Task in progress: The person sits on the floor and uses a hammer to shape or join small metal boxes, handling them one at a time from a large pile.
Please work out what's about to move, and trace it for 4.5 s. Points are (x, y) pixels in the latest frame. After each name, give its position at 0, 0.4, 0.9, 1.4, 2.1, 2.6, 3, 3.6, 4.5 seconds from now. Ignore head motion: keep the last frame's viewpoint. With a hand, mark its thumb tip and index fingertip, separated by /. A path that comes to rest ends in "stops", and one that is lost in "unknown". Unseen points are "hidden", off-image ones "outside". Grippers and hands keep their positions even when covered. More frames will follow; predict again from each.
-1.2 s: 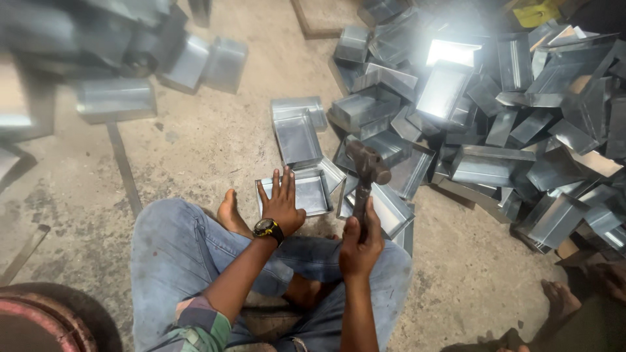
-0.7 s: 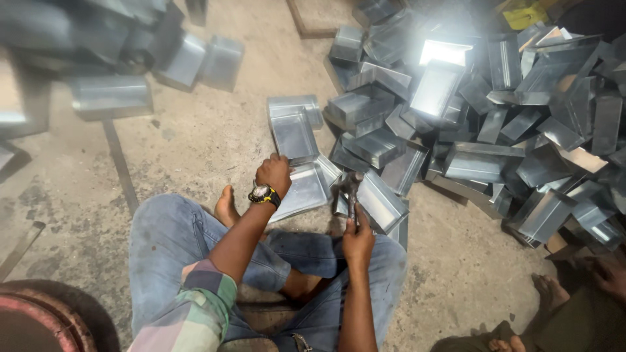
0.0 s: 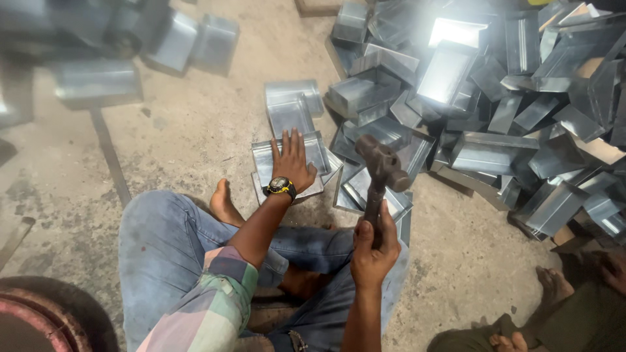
ball-peen hammer: (377, 190) (357, 190) (336, 188) (367, 184) (365, 196) (357, 199) (362, 195) (312, 199) (340, 191)
shiny rectangular sheet-metal box: (290, 165) (288, 164) (288, 187) (286, 173) (287, 175) (286, 171) (282, 171) (298, 171) (293, 178)
left hand: (309, 167)/(296, 134) (307, 169)/(299, 134) (308, 201)/(296, 172) (281, 171)/(287, 156) (290, 179)/(289, 161) (291, 180)/(291, 162) (275, 177)/(267, 151) (273, 186)/(261, 167) (287, 165)/(289, 156)
right hand: (365, 222)/(379, 202) (353, 217)/(363, 198) (333, 209)/(340, 189) (361, 214)/(372, 193) (360, 221)/(370, 202) (349, 234)/(359, 214) (357, 225)/(369, 204) (305, 224)/(317, 202) (342, 221)/(356, 195)

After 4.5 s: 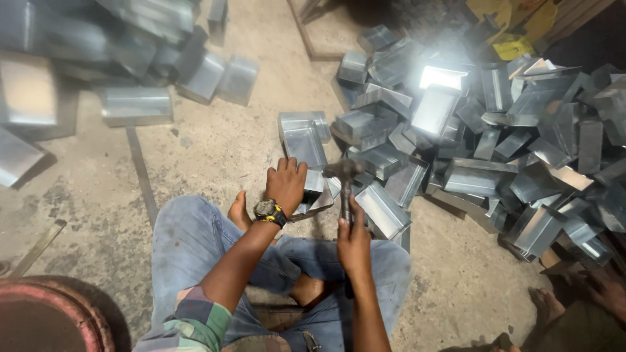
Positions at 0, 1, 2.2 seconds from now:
ball-peen hammer: (346, 196) (344, 193) (343, 210)
shiny rectangular sheet-metal box: (304, 187) (284, 190) (288, 191)
left hand: (299, 176)/(301, 168) (287, 187)/(288, 182) (284, 196)/(287, 178)
right hand: (348, 221)/(360, 200) (347, 219)/(353, 201) (342, 233)/(350, 215)

